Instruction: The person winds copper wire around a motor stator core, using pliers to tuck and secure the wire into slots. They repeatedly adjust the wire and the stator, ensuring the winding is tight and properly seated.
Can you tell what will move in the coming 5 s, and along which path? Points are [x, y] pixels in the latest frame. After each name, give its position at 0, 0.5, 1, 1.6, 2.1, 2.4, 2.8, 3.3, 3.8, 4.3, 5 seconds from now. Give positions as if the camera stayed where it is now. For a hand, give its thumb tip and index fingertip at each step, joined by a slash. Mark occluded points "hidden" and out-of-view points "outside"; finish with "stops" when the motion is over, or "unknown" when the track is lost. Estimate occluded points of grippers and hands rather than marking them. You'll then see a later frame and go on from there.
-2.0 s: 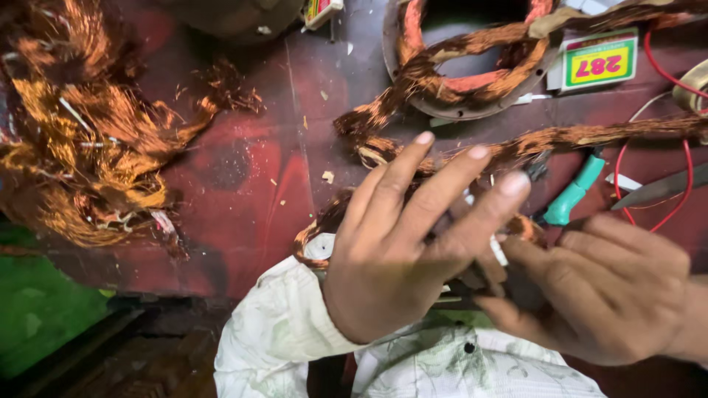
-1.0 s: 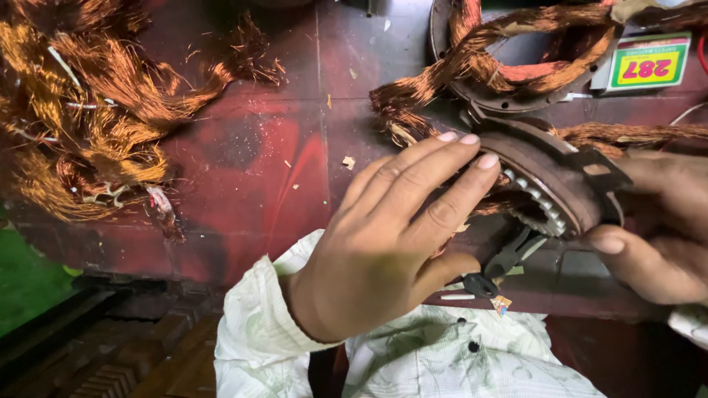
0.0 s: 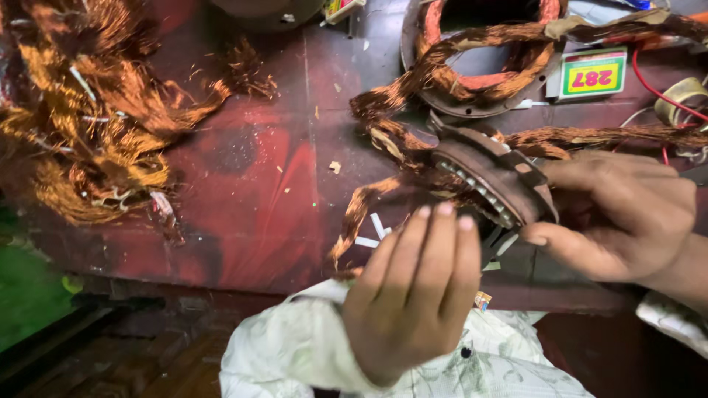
small stator core with white slot liners: [492, 177] [492, 177] [486, 187] [484, 188] [481, 200] [484, 206] [484, 208] [486, 206] [498, 205] [518, 179] [481, 199]
small copper wire coil: [365, 199] [364, 197] [373, 200] [378, 194] [352, 186] [348, 167] [337, 165] [337, 161] [327, 182] [335, 178] [474, 344]
left hand: [456, 254]/[455, 223] [474, 225]/[473, 201] [454, 217]/[453, 212] [437, 211]/[439, 203] [445, 219]/[446, 197] [447, 221]/[448, 216] [451, 220]/[451, 218] [454, 217]/[452, 211] [463, 206]/[450, 215] [469, 229]/[447, 226] [544, 238]/[516, 93]
right hand: [521, 226]/[539, 170] [520, 228]/[543, 168] [518, 237]/[545, 165] [513, 238]/[554, 163] [486, 282]/[532, 241] [532, 258]/[542, 215] [523, 228]/[524, 193] [504, 224]/[517, 201] [490, 283]/[552, 201] [519, 222]/[583, 168] [520, 222]/[521, 174]

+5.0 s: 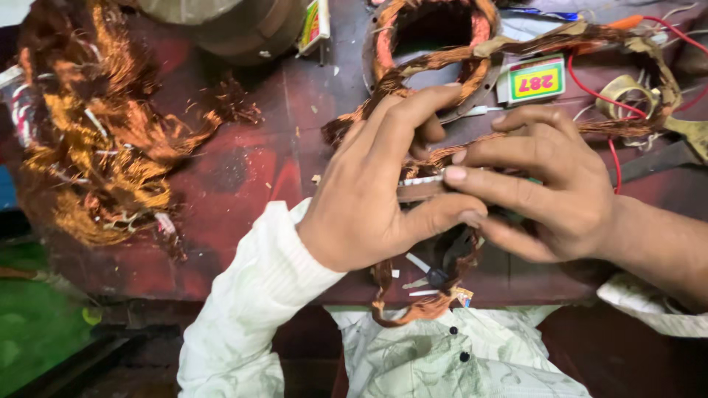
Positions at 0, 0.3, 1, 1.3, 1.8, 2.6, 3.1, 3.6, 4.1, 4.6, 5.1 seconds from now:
small stator core with white slot liners: [426, 188] [445, 161] [442, 173] [436, 171] [433, 177] [433, 189] [440, 196] [419, 164] [406, 161] [402, 165] [402, 175]
small copper wire coil: [418, 310] [433, 313] [451, 293] [459, 291] [447, 300] [445, 288] [461, 308] [450, 295] [440, 294] [468, 294] [389, 286]
left hand: [472, 213]/[435, 94] [435, 160]/[414, 98] [459, 194]/[428, 130] [434, 182]/[426, 142] [434, 179]/[422, 149] [432, 205]/[414, 147] [446, 227]/[442, 177] [389, 166]/[386, 136] [429, 178]/[376, 120] [426, 192]/[382, 116] [422, 208]/[400, 138]
right hand: [472, 211]/[460, 166] [480, 194]/[530, 127] [479, 218]/[491, 202] [476, 208]/[496, 187] [480, 264]/[461, 240] [441, 220]/[461, 229] [450, 223]/[452, 215] [459, 195]/[490, 153] [451, 212]/[475, 213] [485, 216]/[509, 206] [417, 149]/[421, 113]

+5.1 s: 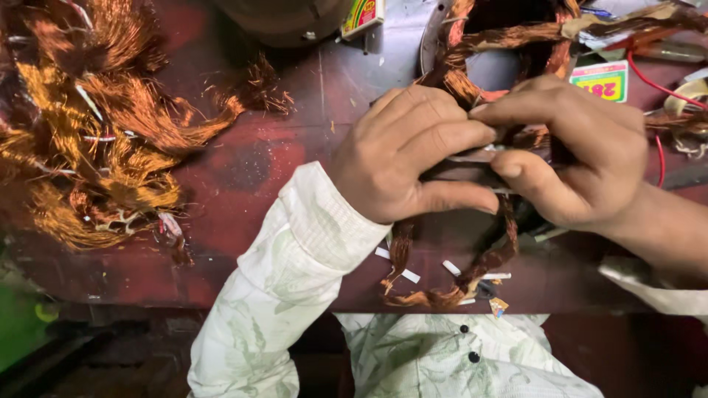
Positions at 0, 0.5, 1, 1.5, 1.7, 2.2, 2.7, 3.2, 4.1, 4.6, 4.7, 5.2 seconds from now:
small stator core with white slot liners: [473, 168] [492, 173] [463, 194] [469, 224] [452, 205] [442, 226] [452, 234] [470, 223] [462, 204] [450, 215] [456, 214] [463, 213]
small copper wire coil: [459, 290] [422, 275] [394, 276] [423, 283] [389, 270] [445, 202] [455, 209] [388, 266] [406, 247] [392, 252] [396, 252] [485, 184]
long copper wire loop with paper scraps: [531, 135] [531, 135] [531, 135] [569, 41] [499, 177] [492, 171] [530, 124] [532, 110] [563, 107] stops
left hand: [492, 205]/[483, 126] [450, 186]/[484, 129] [458, 185]/[454, 154] [451, 222]/[425, 208] [440, 192]/[413, 180] [435, 196]/[374, 197] [451, 211]/[396, 205] [422, 212]/[465, 194] [471, 216]/[494, 187] [451, 213]/[464, 197] [452, 212]/[469, 196] [460, 226]/[479, 205]
right hand: [497, 139]/[496, 100] [568, 158]/[529, 129] [511, 186]/[477, 158] [503, 202]/[499, 145] [514, 227]/[494, 143] [586, 197]/[521, 165] [613, 176]/[589, 121] [571, 127]/[556, 102] [484, 217]/[467, 183] [481, 215]/[471, 194] [481, 218]/[471, 199] [503, 195]/[491, 176]

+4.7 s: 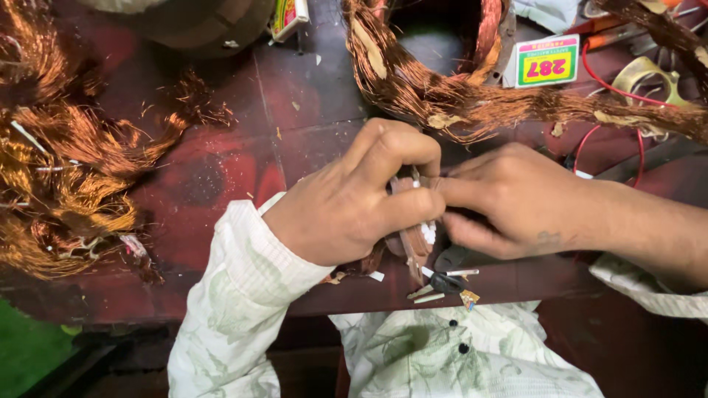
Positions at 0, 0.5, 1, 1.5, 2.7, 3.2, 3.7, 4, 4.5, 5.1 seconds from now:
small stator core with white slot liners: [414, 227] [421, 226] [421, 231] [417, 233] [424, 231] [422, 227] [421, 224] [426, 226] [422, 223] [435, 222]
small copper wire coil: [360, 268] [447, 190] [444, 199] [442, 199] [442, 193] [401, 186] [282, 193] [289, 195] [285, 187] [279, 198]
left hand: [413, 223]/[422, 209] [420, 238]/[433, 217] [423, 232]/[433, 207] [429, 244]/[434, 217] [435, 245]/[448, 197] [436, 237]/[456, 190] [429, 232]/[488, 181] [438, 237]/[479, 184] [434, 229]/[483, 167] [436, 211]/[468, 139]
right hand: [450, 223]/[438, 204] [472, 197]/[458, 177] [450, 214]/[451, 187] [440, 214]/[439, 189] [446, 213]/[438, 189] [429, 210]/[436, 197] [426, 223]/[427, 204] [439, 220]/[457, 208] [434, 225]/[439, 214] [464, 205]/[444, 168]

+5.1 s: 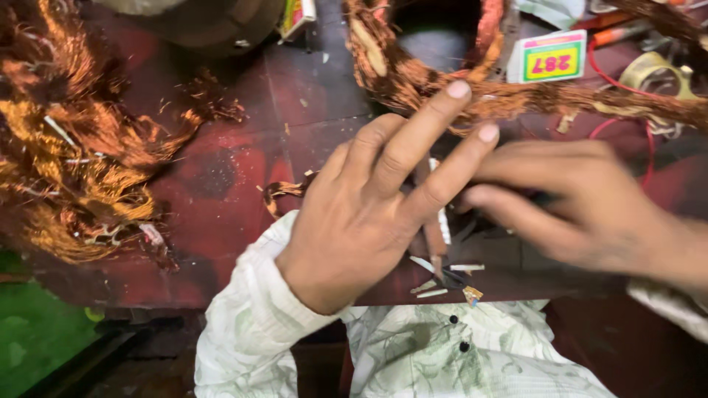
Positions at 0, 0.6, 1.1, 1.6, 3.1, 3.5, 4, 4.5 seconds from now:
small stator core with white slot liners: [436, 219] [479, 199] [493, 190] [486, 196] [473, 205] [474, 202] [476, 206] [480, 208]
small copper wire coil: [283, 192] [333, 201] [358, 194] [403, 221] [339, 263] [337, 256] [338, 253] [337, 245]
left hand: [438, 208]/[468, 137] [447, 270]/[423, 211] [369, 227]/[369, 204] [392, 253]/[367, 200] [448, 236]/[428, 208] [445, 230]/[433, 210] [422, 222]/[423, 207] [378, 217]/[372, 213]
right hand: [468, 202]/[448, 165] [495, 281]/[513, 139] [497, 240]/[532, 133] [492, 244]/[523, 142] [474, 244]/[504, 152] [469, 243]/[505, 149] [471, 237]/[514, 163] [473, 235]/[519, 165]

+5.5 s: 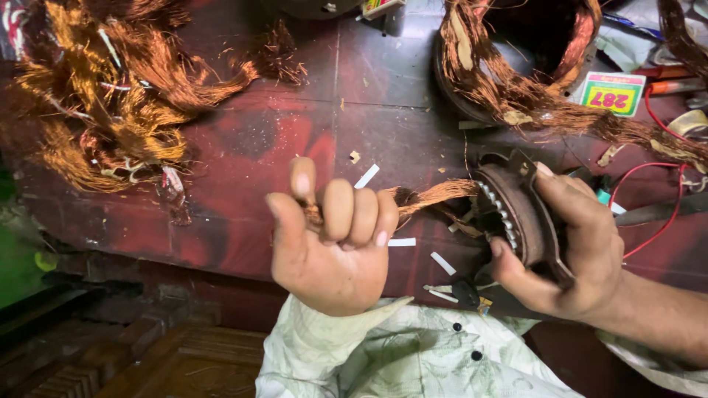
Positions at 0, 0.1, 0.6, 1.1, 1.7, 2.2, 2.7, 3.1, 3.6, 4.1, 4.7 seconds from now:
small stator core with white slot liners: [518, 216] [516, 215] [518, 216] [526, 207] [559, 187] [561, 186] [531, 211] [481, 218] [490, 220] [493, 230] [496, 230]
small copper wire coil: [407, 201] [396, 204] [350, 209] [329, 191] [350, 200] [369, 172] [360, 187] [341, 155] [351, 170] [356, 182] [356, 197]
left hand: [264, 203]/[304, 204] [234, 209]/[296, 238] [159, 205]/[237, 236] [234, 167]/[317, 138] [484, 280]/[472, 149] [483, 175]/[493, 145] [483, 192]/[480, 133] [455, 176]/[464, 144] [468, 183]/[469, 152] [474, 199]/[474, 179] [464, 212]/[491, 149]
right hand: [497, 237]/[555, 178] [497, 239]/[553, 178] [503, 238]/[567, 181] [510, 231]/[578, 169] [555, 217]/[622, 139] [573, 207]/[622, 128] [505, 283]/[582, 170] [539, 246]/[540, 203] [511, 204]/[537, 179] [508, 220]/[548, 210] [513, 216]/[532, 203]

